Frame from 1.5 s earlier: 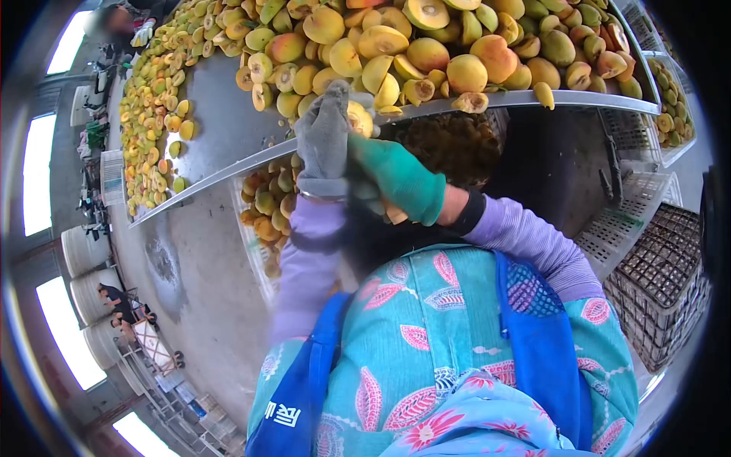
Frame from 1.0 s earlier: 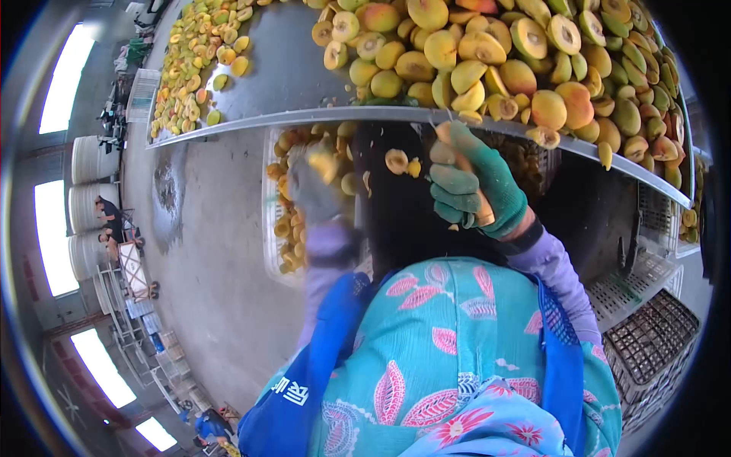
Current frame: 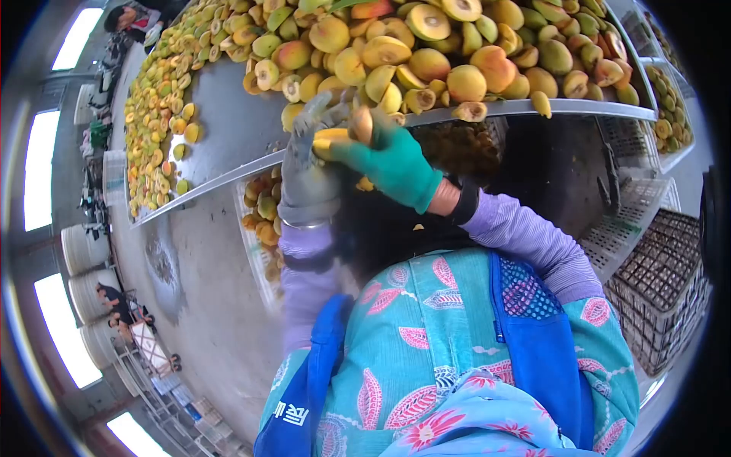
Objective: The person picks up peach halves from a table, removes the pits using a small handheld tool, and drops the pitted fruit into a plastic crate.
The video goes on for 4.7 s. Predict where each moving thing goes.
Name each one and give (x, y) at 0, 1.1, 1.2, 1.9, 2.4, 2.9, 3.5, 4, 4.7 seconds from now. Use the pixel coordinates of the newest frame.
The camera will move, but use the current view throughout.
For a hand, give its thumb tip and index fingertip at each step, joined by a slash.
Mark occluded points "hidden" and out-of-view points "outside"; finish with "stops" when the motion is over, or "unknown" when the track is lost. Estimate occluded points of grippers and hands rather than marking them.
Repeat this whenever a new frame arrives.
wooden-handled pitting tool: (363, 128) (393, 201) (392, 215) (349, 183) (376, 188) (362, 209) (383, 169) (368, 125) (368, 145)
yellow peach half: (330, 142) (370, 139) (382, 144) (326, 161) (279, 234) hidden hidden hidden hidden
yellow-green peach half: (294, 115) (294, 115) (294, 115) (294, 115) (294, 115) (294, 115) (294, 117) (294, 118) (349, 131)
left hand: (325, 127)/(340, 104) (354, 108)/(374, 114) (359, 110)/(379, 113) (281, 152)/(321, 138) (254, 227)/(262, 221) (288, 283)/(280, 291) (283, 120)/(281, 105) (288, 119)/(292, 99) (305, 119)/(350, 108)
right hand: (340, 140)/(354, 136) (371, 157)/(372, 194) (372, 160)/(372, 194) (339, 195)/(358, 191) (367, 191)/(384, 202) (340, 184)/(354, 198) (356, 151)/(363, 169) (348, 112)/(351, 132) (360, 153)/(374, 151)

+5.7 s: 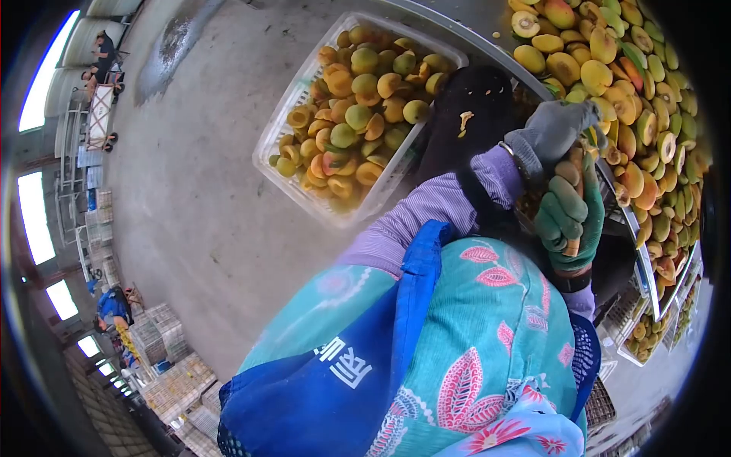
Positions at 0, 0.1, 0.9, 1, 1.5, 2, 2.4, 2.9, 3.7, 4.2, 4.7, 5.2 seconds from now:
wooden-handled pitting tool: (573, 200) (575, 197) (613, 196) (618, 174) (619, 133) (593, 138) (604, 150) (614, 201) (604, 176) (618, 119) (595, 147) (594, 155)
yellow-green peach half: (592, 135) (567, 126) hidden hidden hidden hidden hidden hidden hidden hidden hidden hidden
greenish peach half: (529, 58) (529, 58) (536, 26) (538, 21) (593, 98) (598, 118) (603, 126) (616, 144) hidden hidden hidden hidden
orange-yellow peach half: hidden hidden hidden hidden (518, 14) (518, 14) (518, 14) (518, 14) (518, 14) (585, 91) (600, 126) (606, 141)
left hand: (592, 110)/(594, 127) (559, 92)/(572, 100) (533, 32)/(543, 19) (547, 24)/(541, 15) (615, 98)/(609, 91) (611, 96)/(608, 101) (619, 108)/(613, 110) (642, 138)/(629, 149) outside (604, 101)/(602, 73) (612, 105)/(612, 107) (626, 135)/(620, 125)
right hand: (589, 158)/(576, 177) (590, 160)/(581, 189) (632, 162)/(610, 167) (627, 148)/(609, 151) (620, 132)/(609, 140) (596, 137)/(578, 145) (608, 146)/(583, 145) (633, 159)/(622, 178) (622, 143)/(602, 146) (622, 117)/(597, 117) (602, 148)/(580, 152) (599, 151)/(575, 148)

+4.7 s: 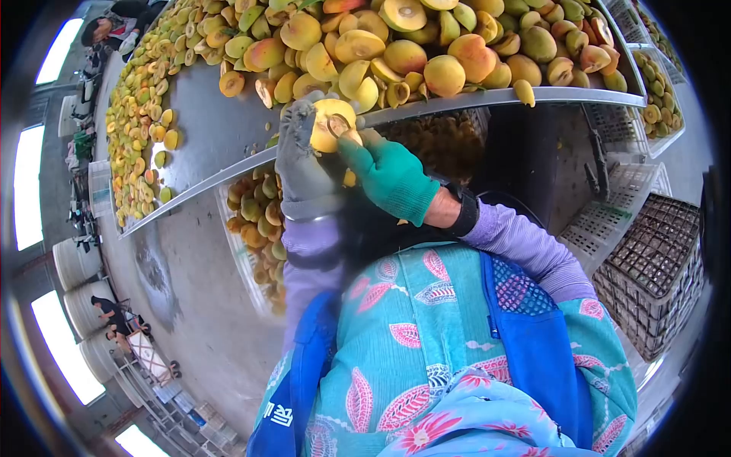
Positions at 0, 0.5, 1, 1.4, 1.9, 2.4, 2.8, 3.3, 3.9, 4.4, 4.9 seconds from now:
wooden-handled pitting tool: (352, 139) (366, 137) (390, 191) (372, 193) (362, 202) (382, 166) (320, 134) (339, 132) (344, 131) (368, 170) (348, 200)
orange-yellow peach half: (332, 125) (347, 127) (378, 126) (373, 118) (278, 193) hidden hidden hidden hidden hidden hidden
yellow-green peach half: hidden (291, 116) (291, 116) (291, 116) (291, 116) (292, 122) (294, 128) (331, 113) (332, 107) (357, 98) (317, 153)
left hand: (302, 113)/(318, 98) (337, 108)/(336, 100) (358, 100)/(369, 102) (361, 105)/(375, 107) (277, 181)/(277, 165) (288, 115)/(285, 109) (265, 116)/(285, 98) (307, 94)/(320, 87) (308, 85)/(323, 79) (349, 83)/(363, 77) (288, 129)/(316, 125)
right hand: (346, 142)/(357, 152) (352, 142)/(356, 149) (371, 144)/(364, 172) (359, 138)/(347, 169) (342, 158)/(347, 200) (363, 124)/(366, 155) (312, 151)/(331, 147) (325, 133)/(328, 146) (330, 130)/(328, 137) (352, 116)/(343, 160) (318, 163)/(324, 201)

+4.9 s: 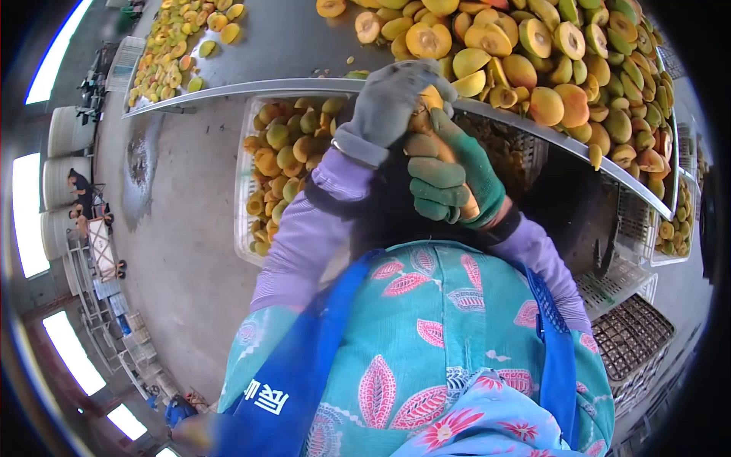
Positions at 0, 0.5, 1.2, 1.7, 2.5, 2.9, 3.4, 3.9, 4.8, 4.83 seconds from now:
wooden-handled pitting tool: (450, 163) (493, 142) (440, 90) (467, 154) (499, 131) (446, 82) (452, 101) (464, 126) (465, 154) (470, 156)
orange-yellow peach half: (367, 26) (367, 26) (421, 75) (459, 86) hidden hidden hidden hidden hidden hidden
large yellow peach half: (428, 40) (428, 40) (428, 40) (428, 40) (438, 42) (432, 60) (452, 75) (461, 86) stops
left hand: (423, 66)/(447, 80) (305, 88)/(296, 81) (426, 57)/(430, 55) (456, 56)/(472, 71) (431, 45)/(435, 23) (419, 31)/(449, 38) (446, 45)/(457, 47) (460, 59)/(469, 61) (466, 62)/(470, 63) (470, 58)/(475, 63)
right hand: (435, 113)/(430, 152) (491, 99)/(475, 123) (438, 94)/(442, 107) (465, 101)/(455, 135) (507, 88)/(489, 108) (441, 85)/(446, 105) (447, 97)/(439, 114) (461, 102)/(443, 121) (470, 104)/(444, 127) (476, 104)/(448, 132)

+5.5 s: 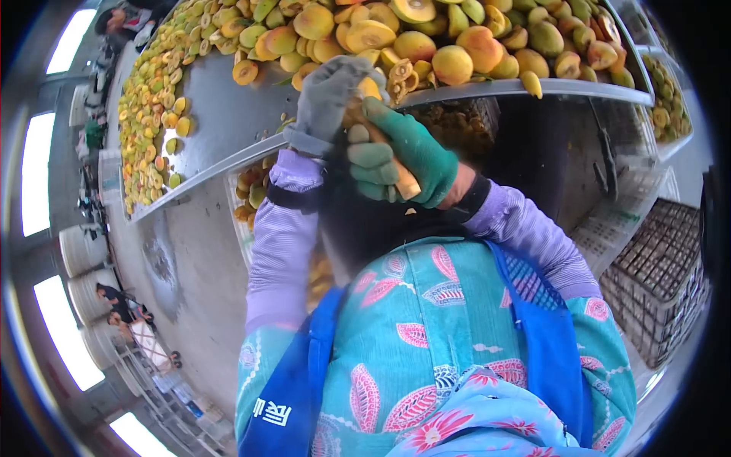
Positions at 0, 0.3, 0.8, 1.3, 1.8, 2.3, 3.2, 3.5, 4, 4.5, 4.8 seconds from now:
wooden-handled pitting tool: (385, 151) (376, 157) (398, 172) (402, 152) (394, 78) (332, 94) (378, 164) (391, 177) (404, 166) (390, 134) (399, 146)
orange-yellow peach half: hidden hidden hidden hidden (297, 22) (318, 84) (354, 96) (379, 97) (290, 141) hidden hidden
left hand: (359, 63)/(373, 70) (351, 67)/(366, 66) (257, 257)/(254, 258) (247, 243)/(241, 242) (303, 37)/(304, 14) (283, 72)/(317, 60) (328, 73)/(352, 73) (354, 82)/(372, 73) (269, 148)/(277, 130) (257, 227)/(249, 229) (300, 96)/(294, 88)
right hand: (368, 100)/(365, 138) (365, 102)/(368, 138) (385, 136)/(386, 164) (383, 121)/(387, 149) (376, 83)/(381, 99) (325, 106)/(348, 105) (354, 113)/(345, 149) (371, 118)/(368, 159) (394, 105)/(384, 148) (377, 98)/(379, 127) (381, 98)/(382, 131)

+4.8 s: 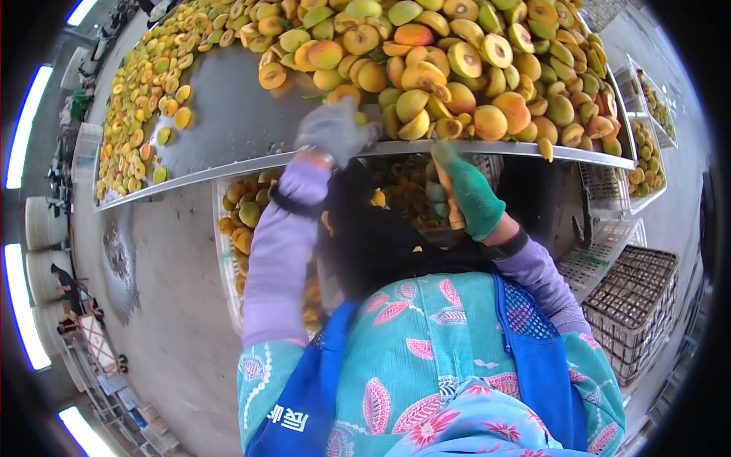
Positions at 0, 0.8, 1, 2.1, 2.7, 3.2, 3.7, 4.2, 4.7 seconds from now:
wooden-handled pitting tool: (448, 189) (396, 147) (414, 195) (448, 180) (379, 133) (398, 183) (462, 185) (442, 186) (462, 162)
yellow-green peach half: (359, 118) (382, 131) (390, 133) hidden hidden hidden hidden hidden hidden
orange-yellow peach half: (344, 96) (344, 96) (344, 96) (344, 96) (359, 122) (383, 135) (274, 273) hidden hidden
left hand: (349, 118)/(341, 107) (371, 104)/(382, 104) (379, 109)/(392, 111) (286, 257)/(282, 250) (350, 99)/(360, 98) (364, 111)/(381, 115) (268, 267)/(265, 258) (305, 302)/(293, 299) (319, 88)/(307, 85)
right hand: (441, 142)/(432, 171) (391, 149)/(385, 161) (398, 146)/(388, 175) (441, 141)/(430, 169) (380, 140)/(389, 155) (383, 152)/(375, 171) (461, 143)/(440, 165) (438, 147)/(425, 174) (465, 127)/(447, 155)

